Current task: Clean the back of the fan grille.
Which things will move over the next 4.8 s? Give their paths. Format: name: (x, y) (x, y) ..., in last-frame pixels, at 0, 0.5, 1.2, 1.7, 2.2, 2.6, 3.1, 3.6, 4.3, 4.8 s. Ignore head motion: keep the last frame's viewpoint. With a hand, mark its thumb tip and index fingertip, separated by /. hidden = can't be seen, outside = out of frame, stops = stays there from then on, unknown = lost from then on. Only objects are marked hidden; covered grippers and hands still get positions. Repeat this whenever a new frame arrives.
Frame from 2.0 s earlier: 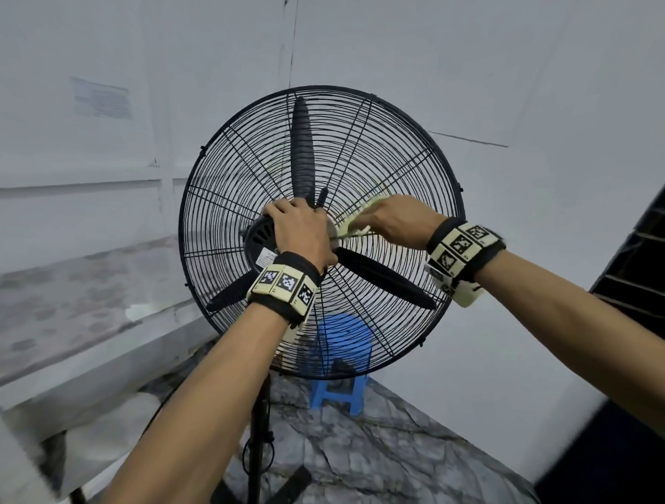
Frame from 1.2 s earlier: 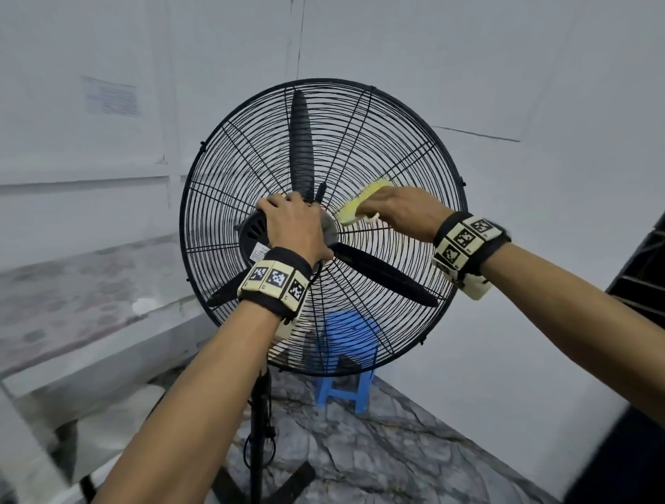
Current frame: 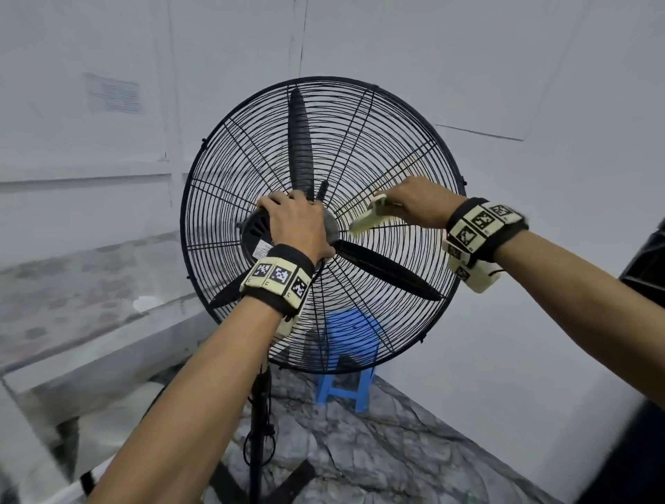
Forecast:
pale green scrub brush with yellow bristles: (370, 216) (378, 204) (386, 192) (399, 184) (414, 204) (425, 203) (433, 163) (440, 164) (468, 171) (477, 148)
black pedestal fan with wire grille: (319, 227) (332, 233) (329, 231) (332, 231) (336, 236) stops
left hand: (338, 254)/(309, 211) (379, 236)/(365, 203) (372, 203)/(374, 193) (384, 200)/(386, 184) (397, 211)/(395, 200) (411, 210)/(408, 202) (415, 173)/(415, 158) (426, 174)/(425, 162) (454, 177)/(461, 160) (479, 150)/(471, 143)
right hand: (378, 208)/(376, 205) (383, 205)/(376, 202) (424, 227)/(466, 214) (427, 229)/(469, 217) (428, 230)/(466, 218) stops

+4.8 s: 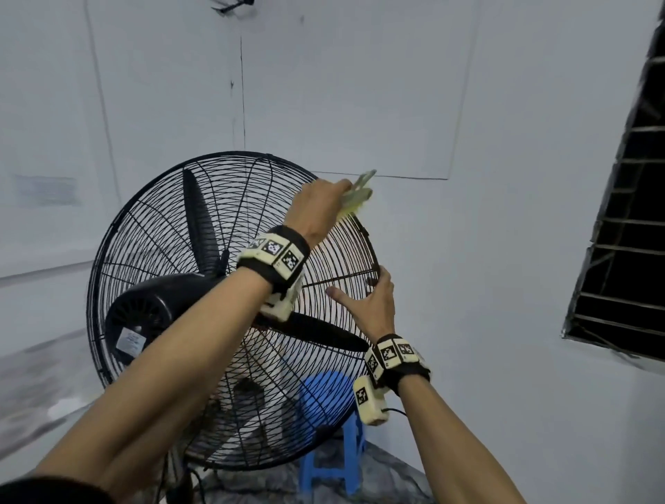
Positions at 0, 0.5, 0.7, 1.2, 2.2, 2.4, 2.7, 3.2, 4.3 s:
pale green scrub brush with yellow bristles: (352, 198) (354, 175) (380, 243) (375, 210) (369, 224) (342, 163) (340, 168) (328, 178) (321, 184)
black pedestal fan with wire grille: (231, 309) (236, 310) (236, 309) (236, 310) (240, 313) stops
left hand: (353, 201)/(348, 195) (350, 179)/(345, 184) (372, 246)/(371, 245) (365, 202)/(369, 202) (363, 223)/(363, 212) (335, 167)/(335, 151) (331, 169)/(331, 163) (314, 179)/(314, 169) (320, 174)/(333, 157)
right hand: (327, 284)/(374, 267) (329, 286)/(378, 267) (327, 284)/(377, 267) (327, 284)/(376, 267) (328, 286)/(376, 273) (327, 275)/(377, 254) (316, 245)/(363, 228) stops

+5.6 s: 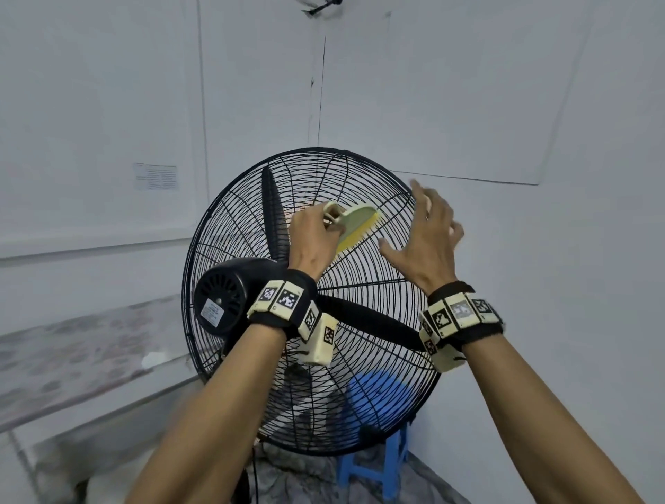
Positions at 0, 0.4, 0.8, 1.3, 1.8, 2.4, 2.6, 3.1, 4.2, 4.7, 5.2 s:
pale green scrub brush with yellow bristles: (353, 223) (342, 219) (346, 217) (311, 249) (343, 228) (308, 255) (300, 258) (307, 245) (289, 240) (302, 250) (322, 239)
black pedestal fan with wire grille: (309, 301) (300, 298) (279, 295) (264, 287) (265, 286) (264, 286) (266, 285) (266, 287) (271, 288) (278, 288) (303, 295)
left hand: (343, 226)/(344, 215) (299, 286)/(286, 260) (296, 298)/(293, 267) (293, 309)/(276, 275) (291, 306)/(276, 274) (286, 308)/(274, 276) (287, 307)/(277, 263) (288, 308)/(278, 260) (291, 304)/(260, 266) (289, 300)/(255, 267) (287, 297)/(271, 270)
right hand: (379, 239)/(415, 186) (356, 225)/(353, 200) (351, 207)/(355, 200) (320, 245)/(320, 247) (344, 231)/(345, 235) (308, 267)/(311, 253) (306, 273)/(299, 231) (308, 256)/(308, 213) (310, 238)/(287, 247) (311, 254)/(297, 254) (320, 233)/(320, 223)

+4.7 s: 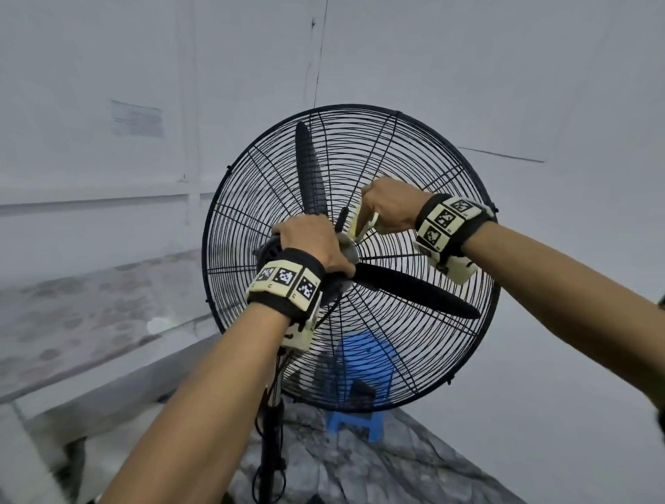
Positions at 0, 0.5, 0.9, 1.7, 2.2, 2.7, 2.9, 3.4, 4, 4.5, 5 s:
pale green scrub brush with yellow bristles: (361, 219) (381, 208) (381, 206) (379, 197) (366, 185) (386, 178) (393, 173) (392, 169) (370, 161) (403, 176) (392, 170)
black pedestal fan with wire grille: (345, 259) (357, 265) (356, 268) (354, 267) (358, 268) (359, 273) (355, 272) (352, 270) (348, 268) stops
left hand: (355, 271)/(311, 235) (340, 266)/(321, 238) (344, 263)/(323, 236) (346, 261)/(327, 231) (346, 260)/(325, 232) (378, 264)/(344, 211) (401, 272)/(373, 208) (378, 273)/(380, 207) stops
right hand: (371, 224)/(355, 223) (382, 202)/(378, 191) (384, 199)/(382, 185) (381, 187)/(373, 175) (377, 182)/(360, 175) (380, 159)/(382, 149) (398, 145)/(403, 146) (386, 173)/(396, 170) (367, 168)/(376, 164) (394, 169)/(406, 166) (383, 163)/(394, 159)

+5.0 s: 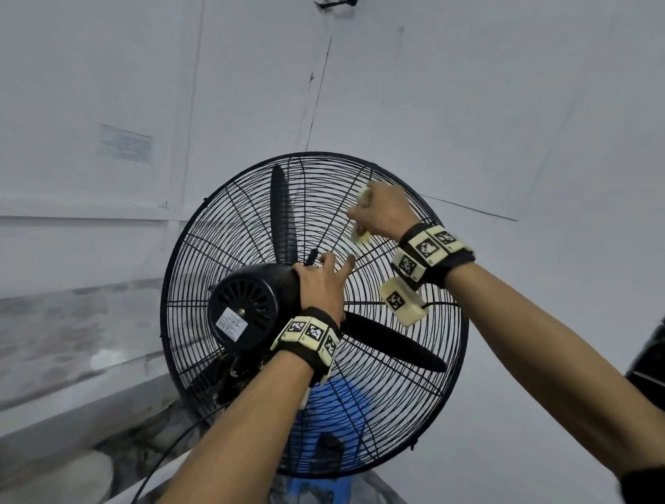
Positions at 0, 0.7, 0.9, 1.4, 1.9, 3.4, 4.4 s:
pale green scrub brush with yellow bristles: (362, 217) (367, 212) (354, 202) (361, 178) (382, 188) (424, 180) (389, 167)
black pedestal fan with wire grille: (310, 315) (309, 312) (311, 314) (310, 312) (313, 313) (323, 311) (312, 310)
left hand: (344, 315)/(351, 253) (343, 314)/(348, 252) (343, 315)/(350, 253) (338, 318)/(351, 255) (343, 319)/(351, 251) (348, 318)/(354, 251) (318, 197)/(324, 168)
right hand: (353, 209)/(364, 207) (362, 211)/(374, 211) (354, 193)/(363, 192) (368, 154)/(379, 169) (393, 162)/(395, 174) (433, 152)/(431, 165) (403, 144)/(410, 156)

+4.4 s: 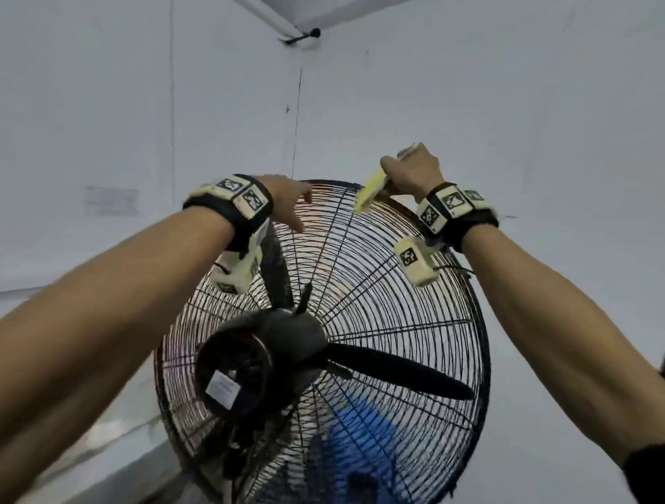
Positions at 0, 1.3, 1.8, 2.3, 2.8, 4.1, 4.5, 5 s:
pale green scrub brush with yellow bristles: (374, 187) (323, 244) (296, 282) (302, 275) (325, 231) (314, 256) (362, 202) (423, 204)
black pedestal fan with wire grille: (315, 351) (294, 344) (294, 345) (295, 346) (296, 344) (298, 346) (303, 345) (325, 344)
left hand: (303, 230)/(306, 199) (297, 241)/(321, 187) (296, 242)/(320, 187) (290, 240)/(321, 186) (284, 236)/(321, 187) (285, 234)/(320, 188) (317, 213)/(324, 181) (395, 186)/(365, 187)
right hand: (384, 162)/(394, 172) (328, 236)/(337, 220) (299, 277)/(296, 255) (309, 268)/(300, 268) (339, 227)/(327, 234) (309, 243)/(314, 236) (370, 179)/(380, 158) (436, 178)/(426, 176)

